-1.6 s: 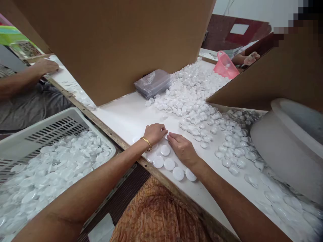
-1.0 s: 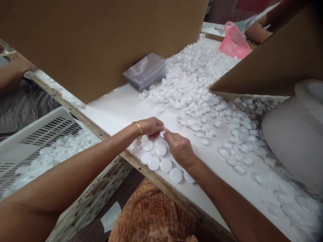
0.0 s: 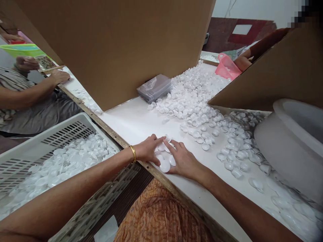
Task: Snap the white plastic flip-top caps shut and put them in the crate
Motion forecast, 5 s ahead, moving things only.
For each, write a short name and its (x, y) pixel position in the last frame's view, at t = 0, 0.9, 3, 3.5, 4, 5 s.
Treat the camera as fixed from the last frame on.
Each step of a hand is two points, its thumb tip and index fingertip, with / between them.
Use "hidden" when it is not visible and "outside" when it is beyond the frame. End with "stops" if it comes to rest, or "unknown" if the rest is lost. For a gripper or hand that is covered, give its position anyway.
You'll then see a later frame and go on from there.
bunch of white flip-top caps: (165, 157) (81, 156) hidden hidden hidden hidden
handful of white plastic caps: hidden hidden hidden (265, 191) (236, 183) (199, 165)
left hand: (160, 166)/(166, 137) (81, 163)/(88, 144) unknown
right hand: (166, 169)/(164, 141) (92, 161)/(78, 142) (246, 191)/(246, 177) (309, 206)/(295, 195) (253, 192)/(246, 175) (199, 166)/(195, 162)

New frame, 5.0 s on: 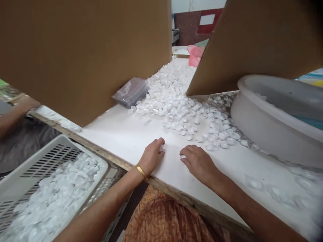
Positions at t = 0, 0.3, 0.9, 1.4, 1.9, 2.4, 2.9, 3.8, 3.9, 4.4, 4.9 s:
handful of white plastic caps: (183, 157) (189, 158) (197, 169) (195, 168) (193, 165) (198, 171) stops
white flip-top cap: hidden hidden hidden hidden hidden (193, 153) (171, 157) (165, 151) (164, 152) (152, 154) (153, 155)
left hand: (161, 152)/(164, 146) (160, 147)/(164, 141) (159, 145)/(159, 145) (159, 153)/(162, 147) (172, 156)/(169, 152) (177, 154)/(177, 150) (155, 148)/(157, 146) (153, 156)/(157, 151) (153, 155)/(157, 148) (156, 152)/(154, 151) (157, 153)/(155, 151)
right hand: (182, 158)/(178, 156) (167, 156)/(166, 155) (166, 130)/(167, 121) (195, 158)/(191, 155) (190, 165)/(188, 162) (198, 152)/(195, 153) (175, 153)/(174, 154) (172, 149)/(170, 147) (170, 149)/(168, 147) (165, 157)/(159, 152) (162, 162)/(156, 157)

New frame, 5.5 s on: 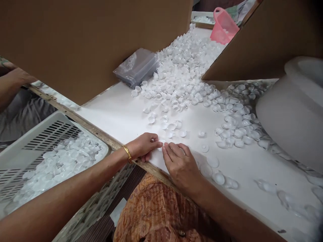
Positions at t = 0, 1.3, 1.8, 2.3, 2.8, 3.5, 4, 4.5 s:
white flip-top cap: (162, 146) hidden (148, 141) stops
left hand: (163, 144)/(157, 146) (166, 121)/(166, 107) (154, 120)/(152, 109) (174, 153)/(176, 152) (176, 160)/(175, 156) (178, 160)/(171, 159) (178, 158)/(169, 163) (189, 141)/(190, 129)
right hand: (167, 160)/(162, 147) (199, 144)/(194, 141) (198, 160)/(200, 161) (181, 167)/(177, 168) (181, 168)/(175, 162) (183, 173)/(176, 166) (184, 173)/(176, 164) (198, 159)/(191, 155)

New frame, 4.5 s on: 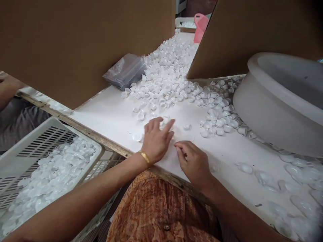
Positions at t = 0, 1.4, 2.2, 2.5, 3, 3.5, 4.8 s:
white flip-top cap: hidden (167, 148) (157, 138) (156, 138) (160, 143) hidden (170, 142)
left hand: (171, 132)/(173, 122) (141, 118)/(143, 112) (152, 137)/(152, 137) (154, 135)/(150, 140) (160, 139)/(154, 142) (171, 124)/(175, 113) (160, 113)/(164, 101)
right hand: (179, 147)/(174, 145) (169, 146)/(165, 142) (159, 139)/(156, 133) (155, 142)/(152, 133) (160, 147)/(159, 137) (169, 151)/(167, 151) (168, 151)/(169, 135)

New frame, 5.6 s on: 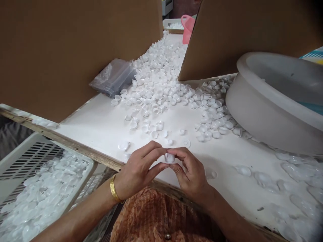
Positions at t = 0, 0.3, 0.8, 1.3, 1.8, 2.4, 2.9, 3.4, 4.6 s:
white flip-top cap: (170, 158) (166, 157) (132, 149) (132, 145) stops
white flip-top cap: hidden hidden (186, 143) (186, 144) (173, 146) (170, 152) (171, 154) (168, 156) hidden
left hand: (165, 165)/(170, 155) (164, 163)/(162, 161) (131, 148)/(128, 147) (171, 150)/(171, 149) (172, 147)/(172, 147) (171, 151)/(169, 151) (170, 149)/(168, 150) (168, 139)/(167, 135) (152, 137)/(153, 133)
right hand: (172, 163)/(168, 153) (167, 164)/(163, 154) (190, 148)/(185, 141) (186, 147)/(186, 146) (174, 148)/(173, 146) (175, 152)/(172, 150) (173, 158)/(170, 152) (171, 159)/(171, 149) (190, 145)/(189, 144)

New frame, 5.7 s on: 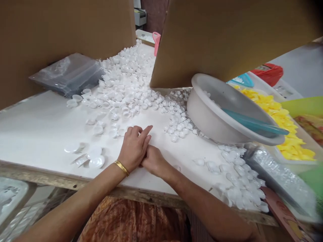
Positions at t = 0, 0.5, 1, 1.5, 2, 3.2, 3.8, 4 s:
white flip-top cap: hidden hidden hidden hidden (136, 157) (123, 164) hidden hidden
bunch of white flip-top caps: hidden hidden hidden hidden hidden (83, 163) (4, 174) outside
left hand: (148, 137)/(150, 127) (154, 138)/(154, 128) (155, 141)/(158, 130) (165, 140)/(166, 130) (121, 123)/(132, 116) (79, 173)/(79, 140) (21, 181)/(15, 154) unknown
right hand: (139, 161)/(136, 157) (141, 165)/(141, 160) (142, 169)/(143, 156) (158, 154)/(161, 137) (143, 159)/(140, 142) (122, 166)/(120, 155) (4, 189)/outside outside

